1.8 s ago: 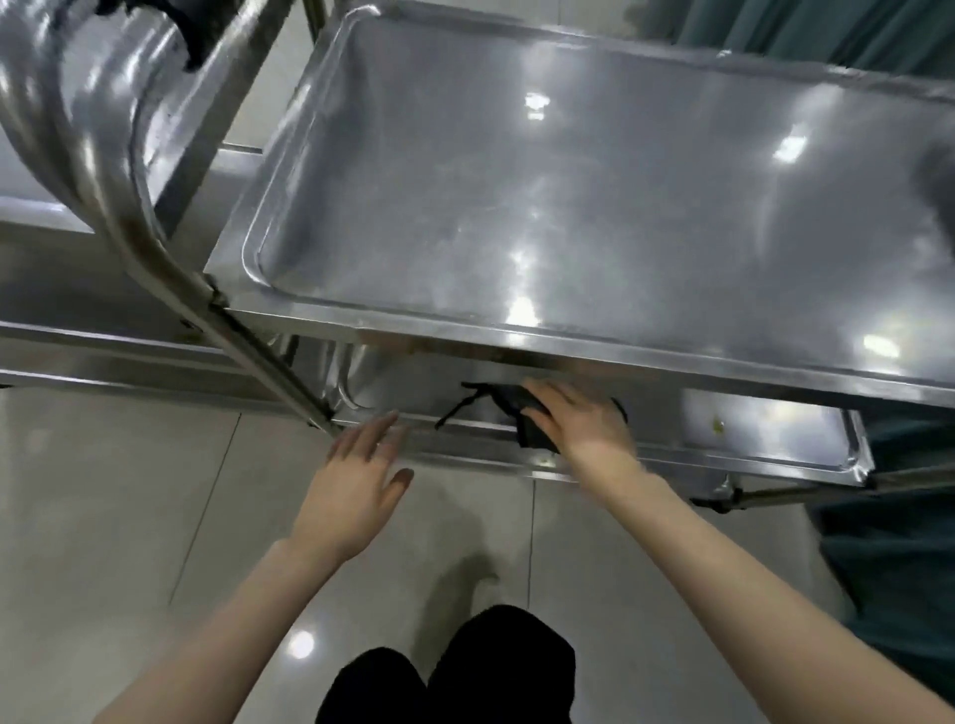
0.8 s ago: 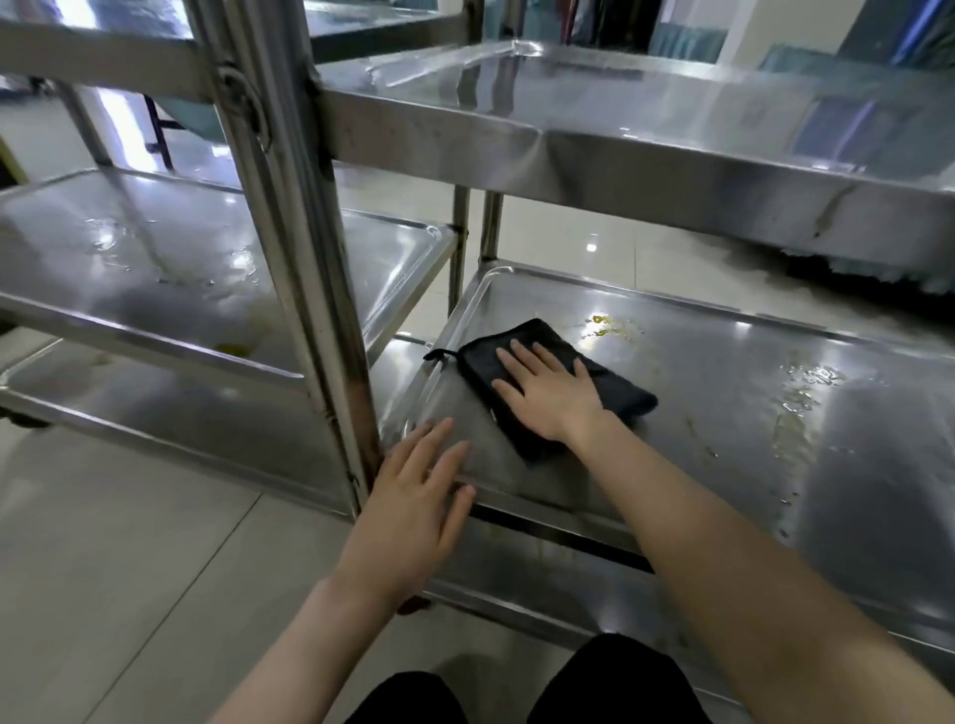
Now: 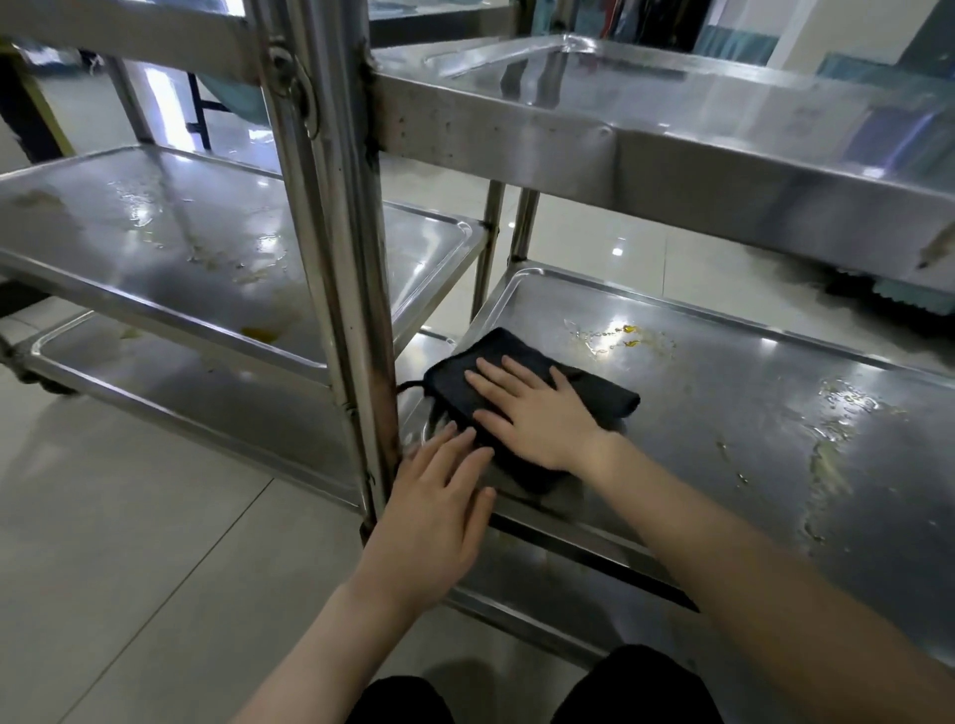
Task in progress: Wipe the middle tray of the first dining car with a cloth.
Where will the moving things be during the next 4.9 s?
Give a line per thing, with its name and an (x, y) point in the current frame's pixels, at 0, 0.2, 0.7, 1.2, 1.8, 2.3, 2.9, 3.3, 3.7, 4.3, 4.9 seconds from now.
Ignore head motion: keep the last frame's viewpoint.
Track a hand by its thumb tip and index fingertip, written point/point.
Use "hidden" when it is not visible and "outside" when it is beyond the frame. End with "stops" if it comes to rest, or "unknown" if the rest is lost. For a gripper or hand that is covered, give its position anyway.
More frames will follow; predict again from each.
black cleaning cloth: (522, 403) (561, 458) (612, 463) (658, 386) (701, 414) (776, 516) (889, 596) (869, 492) (937, 538) outside outside
left hand: (488, 487)/(487, 452) (492, 490)/(493, 454) (530, 474)/(523, 432) (570, 445)/(570, 411) (593, 448)/(598, 421) (627, 476)/(625, 438) (780, 519)/(784, 474) (788, 537)/(790, 490) (794, 550)/(779, 503) (941, 593)/(918, 519) outside
right hand: (479, 406)/(470, 370) (521, 468)/(500, 423) (562, 469)/(545, 422) (605, 367)/(614, 346) (650, 394)/(666, 369) (717, 490)/(716, 438) (810, 560)/(803, 495) (808, 462)/(814, 427) (871, 500)/(874, 457) outside outside

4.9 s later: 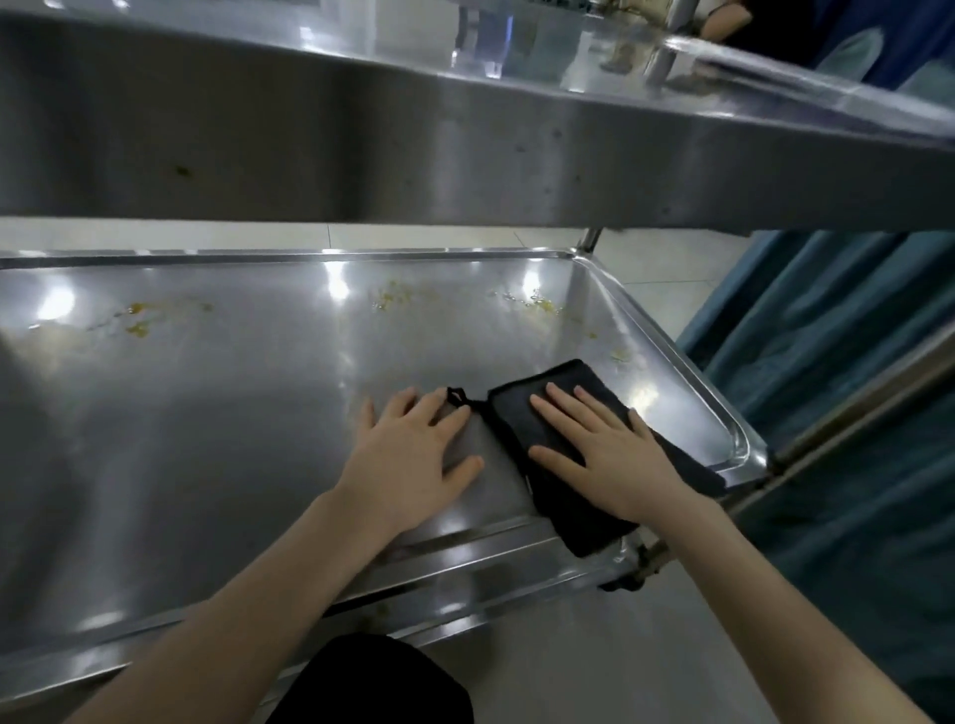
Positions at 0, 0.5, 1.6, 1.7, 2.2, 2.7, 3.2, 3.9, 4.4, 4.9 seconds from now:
black cleaning cloth: (594, 454) (601, 402) (599, 366) (512, 356) (645, 367) (555, 358) (457, 375) (520, 438) (647, 450) (686, 445)
left hand: (480, 456)/(469, 403) (482, 456)/(471, 404) (476, 461)/(468, 404) (470, 457)/(465, 411) (391, 442)/(407, 405) (369, 449)/(393, 410) (373, 448)/(396, 411) (376, 450)/(397, 410) (311, 524)/(342, 469) (239, 590)/(269, 520)
right hand: (539, 449)/(536, 393) (552, 389)/(555, 352) (549, 346)/(566, 321) (461, 347)/(474, 314) (595, 344)/(614, 326) (508, 348)/(518, 318) (404, 374)/(411, 334) (463, 432)/(472, 380) (591, 430)/(611, 392) (634, 430)/(652, 396)

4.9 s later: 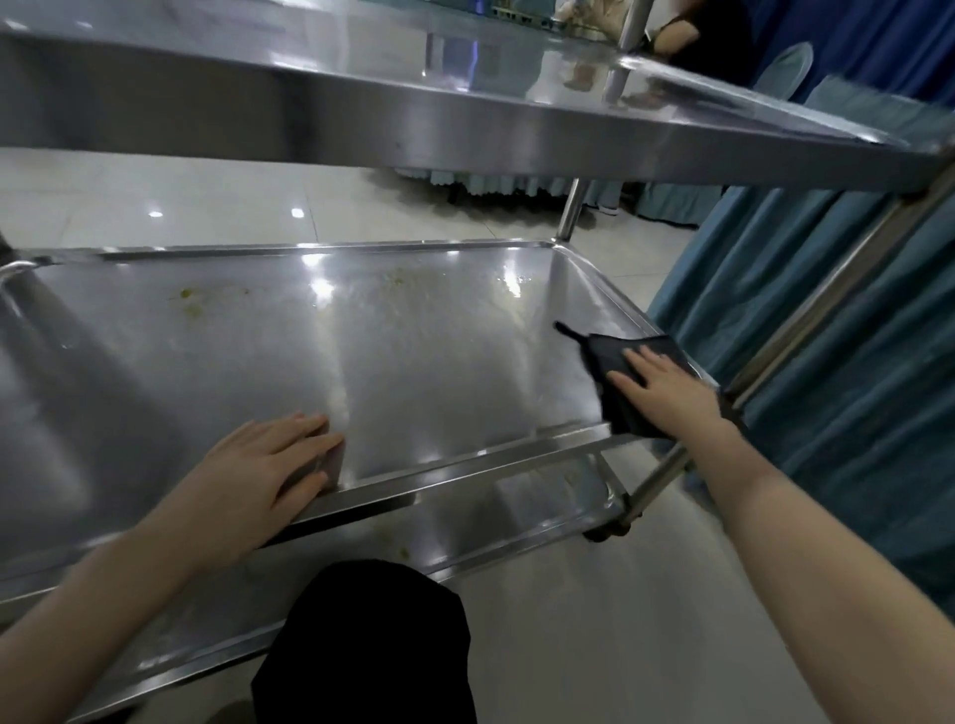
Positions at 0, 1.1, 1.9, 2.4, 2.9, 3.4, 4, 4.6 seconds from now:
black cleaning cloth: (654, 387) (416, 488) (88, 572) (37, 570) (50, 469) (40, 420) (267, 372) (450, 343)
left hand: (333, 469)/(333, 443) (171, 567)/(195, 511) outside outside outside outside (83, 432)/(70, 379) (105, 446)/(126, 402)
right hand: (612, 375)/(625, 352) (379, 491)/(406, 459) outside outside outside outside (202, 365)/(223, 326) (407, 325)/(429, 304)

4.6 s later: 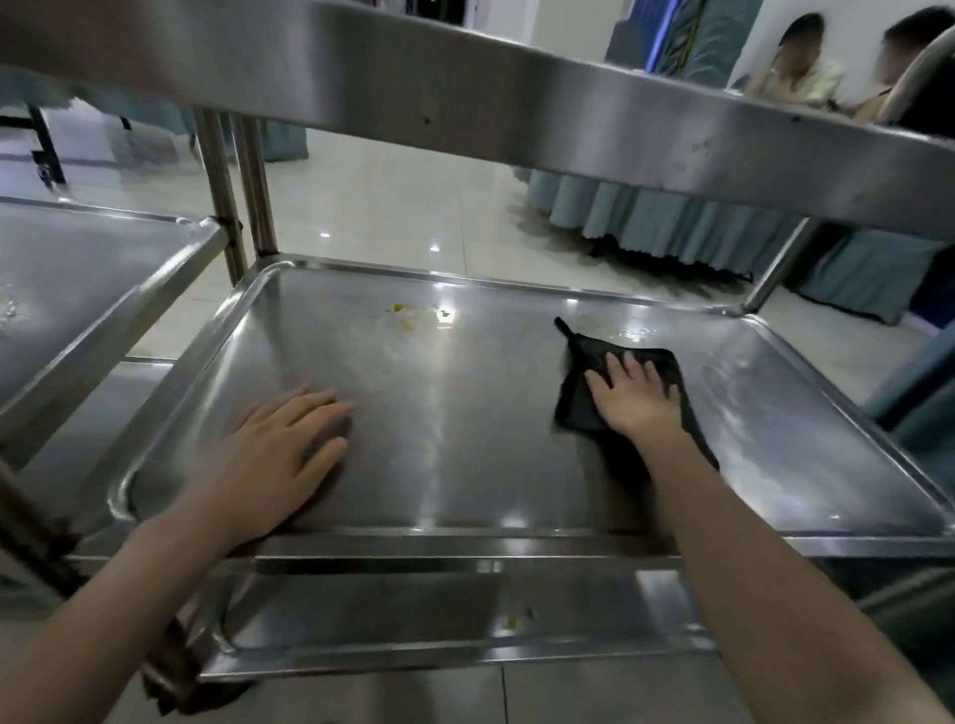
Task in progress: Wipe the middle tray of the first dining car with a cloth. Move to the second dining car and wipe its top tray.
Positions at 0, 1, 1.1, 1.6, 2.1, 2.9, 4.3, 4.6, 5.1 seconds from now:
black cleaning cloth: (630, 400) (418, 384) (386, 386) (673, 473) (628, 518) hidden outside outside outside
left hand: (343, 436)/(354, 398) (333, 423)/(334, 398) (324, 421)/(326, 392) (331, 430)/(330, 419) (418, 500)/(419, 473) unknown
right hand: (591, 373)/(611, 356) (369, 377)/(387, 346) (331, 385)/(345, 352) (626, 445)/(644, 416) (589, 500)/(586, 460) unknown

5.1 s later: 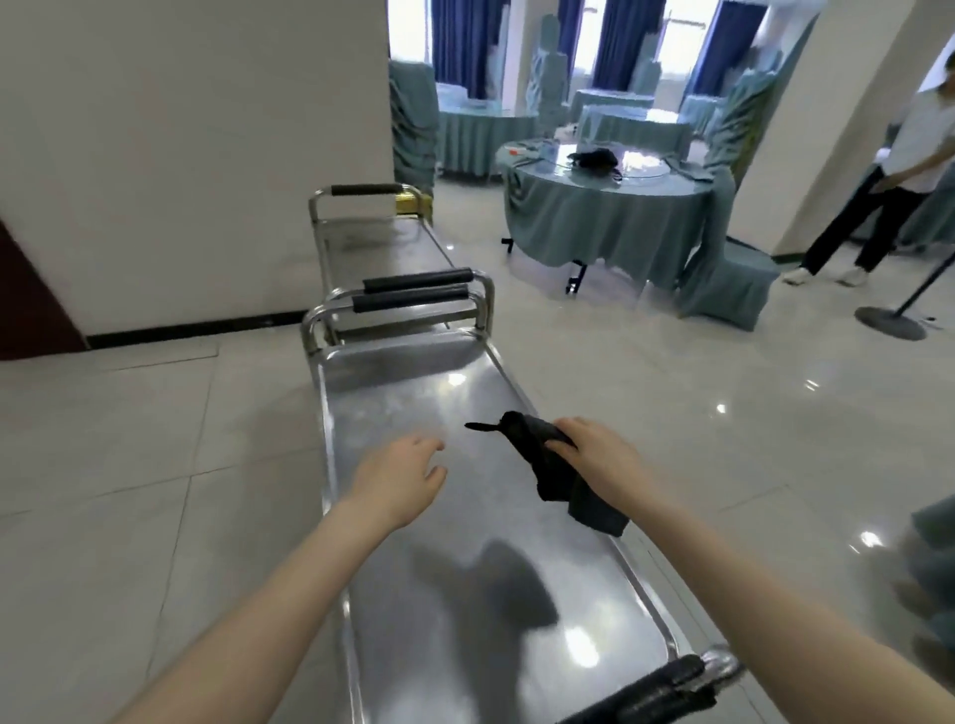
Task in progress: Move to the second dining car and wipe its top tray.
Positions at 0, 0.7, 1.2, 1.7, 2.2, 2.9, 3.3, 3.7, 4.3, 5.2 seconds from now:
black cleaning cloth: (561, 469) (583, 441) (591, 434) (627, 395) (557, 371) (536, 383) (482, 419) (487, 431) (482, 439) (411, 438)
left hand: (441, 460)/(442, 438) (521, 486)/(497, 470) (540, 494)/(514, 480) (615, 458)/(585, 454) (548, 424)/(529, 424) (566, 427)/(556, 423) (508, 461)/(499, 459) (508, 468)/(501, 469) (512, 481)/(504, 476) (506, 480)/(499, 480)
right hand: (549, 437)/(554, 440) (568, 425)/(560, 426) (577, 420)/(569, 420) (616, 386)/(603, 389) (547, 366)/(539, 370) (530, 382)/(520, 388) (488, 426)/(476, 431) (495, 438)/(483, 446) (489, 444)/(478, 452) (411, 449)/(393, 449)

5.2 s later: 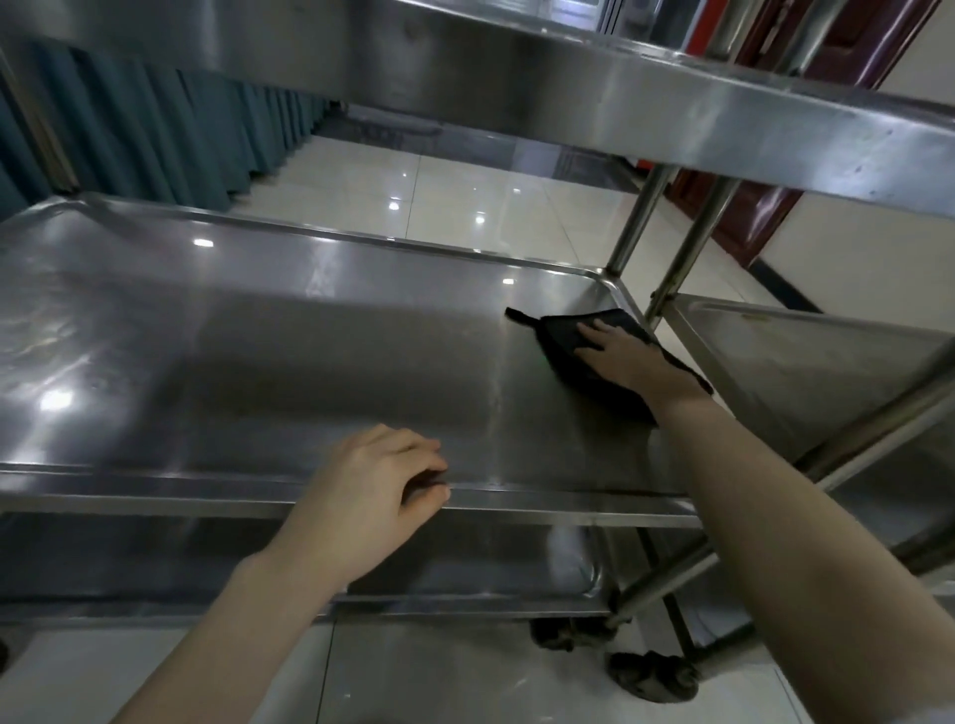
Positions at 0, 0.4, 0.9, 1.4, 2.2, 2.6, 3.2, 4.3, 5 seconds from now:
black cleaning cloth: (612, 363) (559, 433) (510, 437) (494, 367) (442, 460) (457, 356) (384, 345) (270, 322) (227, 315)
left hand: (443, 497)/(444, 472) (431, 488)/(436, 470) (388, 486)/(397, 468) (359, 500)/(362, 475) (221, 558)/(235, 490) (133, 551)/(132, 491) (78, 533)/(101, 492) outside/(19, 475) outside
right hand: (580, 351)/(579, 326) (528, 457)/(504, 412) (481, 463)/(462, 409) (452, 372)/(453, 339) (402, 503)/(379, 439) (405, 349)/(415, 321) (329, 342)/(338, 313) (210, 329)/(215, 299) (156, 318)/(172, 286)

